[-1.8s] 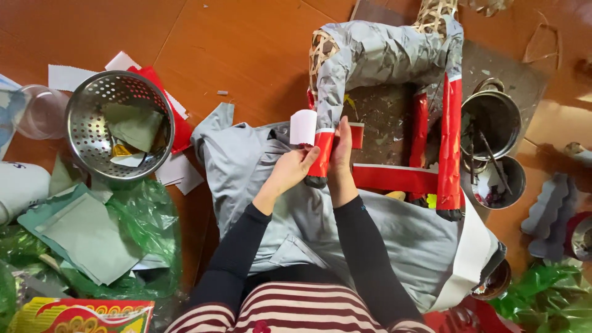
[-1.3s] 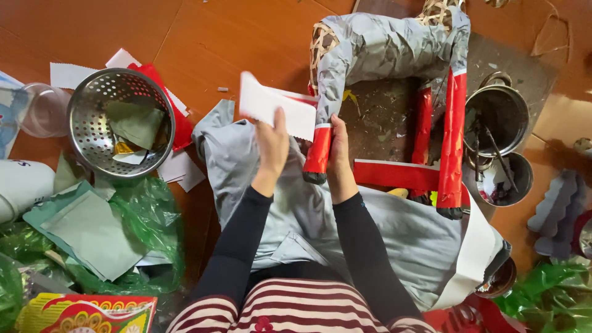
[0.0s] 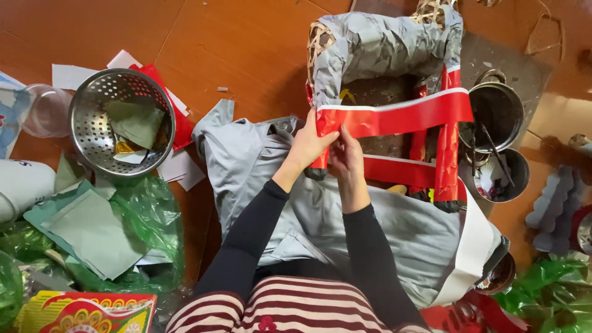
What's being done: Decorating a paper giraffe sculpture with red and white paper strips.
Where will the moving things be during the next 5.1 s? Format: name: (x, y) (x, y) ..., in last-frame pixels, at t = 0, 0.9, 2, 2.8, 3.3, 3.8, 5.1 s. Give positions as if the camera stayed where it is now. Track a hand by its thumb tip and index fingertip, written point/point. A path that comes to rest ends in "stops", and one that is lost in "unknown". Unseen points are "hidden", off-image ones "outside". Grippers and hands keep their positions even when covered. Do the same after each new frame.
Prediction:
bamboo and paper giraffe sculpture with red legs: (387, 57) (387, 55) (384, 61) (385, 55) (383, 60) (385, 59) outside
red and white paper strip: (388, 117) (306, 104) (374, 102) (299, 90) (318, 43) (324, 54) hidden
left hand: (337, 133)/(314, 102) (328, 122)/(292, 84) (342, 117)/(309, 84) (338, 117)/(308, 81) (342, 79)/(327, 42) (319, 49)/(318, 20) (251, 142)/(222, 107)
right hand: (346, 127)/(337, 124) (328, 106)/(324, 111) (354, 107)/(350, 105) (331, 76)/(317, 84) (337, 88)/(322, 80) (335, 99)/(308, 116) (312, 140)/(321, 90)

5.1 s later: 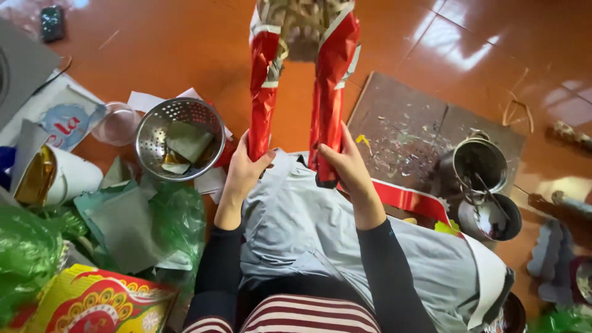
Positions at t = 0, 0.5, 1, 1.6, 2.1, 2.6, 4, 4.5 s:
bamboo and paper giraffe sculpture with red legs: (301, 42) (286, 35) (283, 54) (282, 66) stops
long red and white paper strip: (430, 207) (430, 207) (430, 207) (430, 207) (430, 207) (431, 221) (384, 205) (374, 211)
left hand: (276, 150)/(258, 125) (264, 143)/(252, 121) (265, 152)/(254, 135) (293, 195)/(299, 196) (334, 272)/(332, 277) (356, 226)/(358, 215) (372, 200)/(376, 188) (361, 204)/(358, 200)
right hand: (321, 147)/(329, 117) (306, 140)/(317, 109) (304, 143)/(312, 116) (352, 190)/(348, 172) (394, 210)/(395, 206) (386, 202)/(385, 199) (384, 198)/(380, 194) (365, 198)/(364, 199)

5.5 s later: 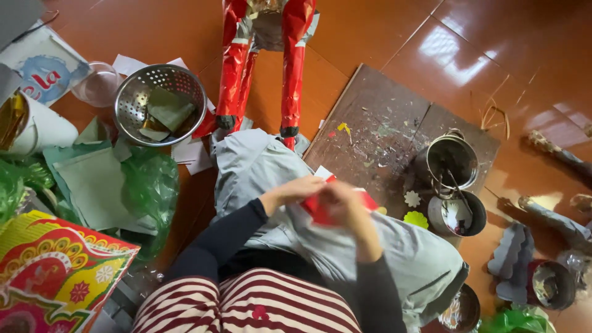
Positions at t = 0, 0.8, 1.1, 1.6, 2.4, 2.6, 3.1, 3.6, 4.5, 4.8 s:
long red and white paper strip: (328, 203) (321, 187) (332, 185) (346, 195) (374, 170) (375, 165) (370, 161) (369, 163) (361, 154) (361, 155)
wooden glue applicator stick: (440, 183) hidden hidden hidden (465, 211) (450, 197) (452, 197) (382, 148) (363, 205) (350, 207)
left hand: (326, 185)/(327, 192) (332, 177)/(334, 171) (322, 201)/(332, 197) (340, 209)/(361, 185) (350, 190)/(354, 180) (350, 189)/(354, 179) (347, 185)/(348, 182) (345, 191)/(342, 189) (338, 182)/(344, 184) (337, 180)/(344, 181)
right hand: (329, 196)/(326, 193) (308, 206)/(279, 213) (362, 177)/(331, 171) (353, 203)/(346, 194) (443, 227)/(454, 224) (432, 225)/(440, 215) (433, 217)/(432, 210) (381, 174)/(379, 166) (361, 241)/(362, 227) (351, 245)/(352, 231)

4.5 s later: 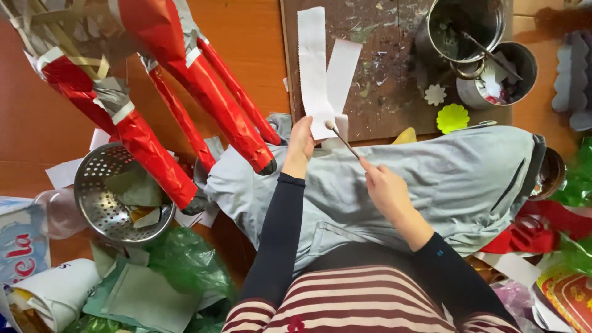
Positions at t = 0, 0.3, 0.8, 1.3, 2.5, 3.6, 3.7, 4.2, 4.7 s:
long red and white paper strip: (314, 74) (315, 76) (314, 74) (320, 81) (122, 77) (142, 55) (141, 55) (109, 73) (97, 66)
wooden glue applicator stick: (346, 143) (333, 157) (345, 160) hidden (444, 62) stops
left hand: (312, 117)/(320, 114) (309, 117)/(317, 111) (309, 115)/(317, 109) (318, 111)/(319, 104) (69, 143)/(66, 137) (104, 128)/(88, 113) (96, 131)/(76, 115) (58, 155)/(28, 137) (28, 113)/outside
right hand: (366, 176)/(359, 161) (358, 187)/(352, 172) (372, 181)/(365, 167) (395, 102)/(399, 89) outside outside outside outside outside

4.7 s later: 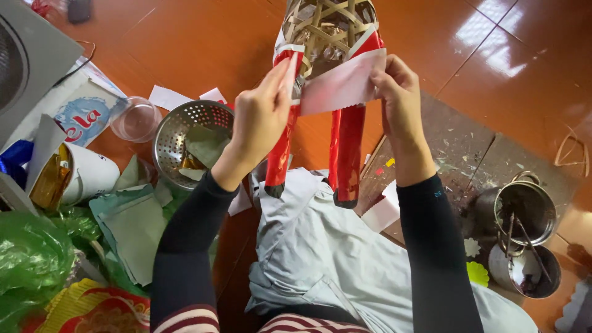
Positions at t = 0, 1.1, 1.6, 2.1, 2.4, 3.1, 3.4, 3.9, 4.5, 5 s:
bamboo and paper giraffe sculpture with red legs: (326, 60) (321, 41) (316, 47) (312, 54) (312, 56) (318, 54) (322, 52) (327, 55) (331, 65) (331, 65)
long red and white paper strip: (333, 88) (305, 58) (267, 50) (266, 65) (278, 83) (283, 78) (287, 76) (289, 79) (299, 73) (299, 73)
short red and white paper strip: (384, 209) (384, 209) (384, 209) (384, 209) (384, 209) (384, 209) (384, 209) (384, 209) (384, 209) (446, 196)
left hand: (283, 83)/(284, 60) (289, 91)/(300, 72) (259, 54)/(260, 52) (253, 60)/(259, 52) (262, 57)/(267, 59) (240, 51)/(239, 44) (265, 63)/(273, 36) (263, 53)/(280, 29) (326, 195)/(333, 194) (375, 222)/(374, 199)
right hand: (379, 75)/(375, 72) (326, 35)/(321, 46) (314, 60)/(303, 60) (292, 77)/(293, 68) (291, 82)/(289, 75) (300, 81)/(295, 73) (303, 78)/(299, 71) (308, 76)/(304, 73) (415, 213)/(419, 203) (390, 221)/(402, 202)

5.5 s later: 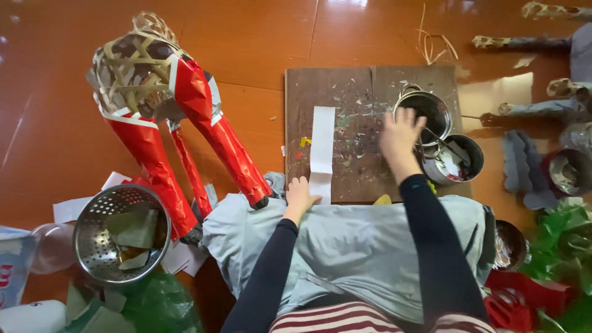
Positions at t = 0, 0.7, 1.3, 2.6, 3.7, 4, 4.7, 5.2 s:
short red and white paper strip: (322, 154) (313, 157) (314, 160) (313, 163) (304, 163) (303, 164) (295, 156) (294, 154)
wooden glue applicator stick: (419, 143) (401, 142) (405, 141) (398, 132) (394, 129) (396, 123) (365, 140) (307, 121)
left hand: (319, 199)/(304, 182) (313, 183)/(315, 176) (313, 185)/(316, 180) (313, 186)/(315, 181) (309, 185)/(311, 180) (310, 185)/(311, 180) (309, 184)/(310, 180) (310, 192)/(311, 180)
right hand: (386, 135)/(386, 113) (405, 157)/(408, 157) (402, 153)/(407, 142) (406, 151)/(405, 147) (398, 151)/(400, 147) (406, 149)/(402, 143) (372, 158)/(366, 157) (321, 146)/(315, 137)

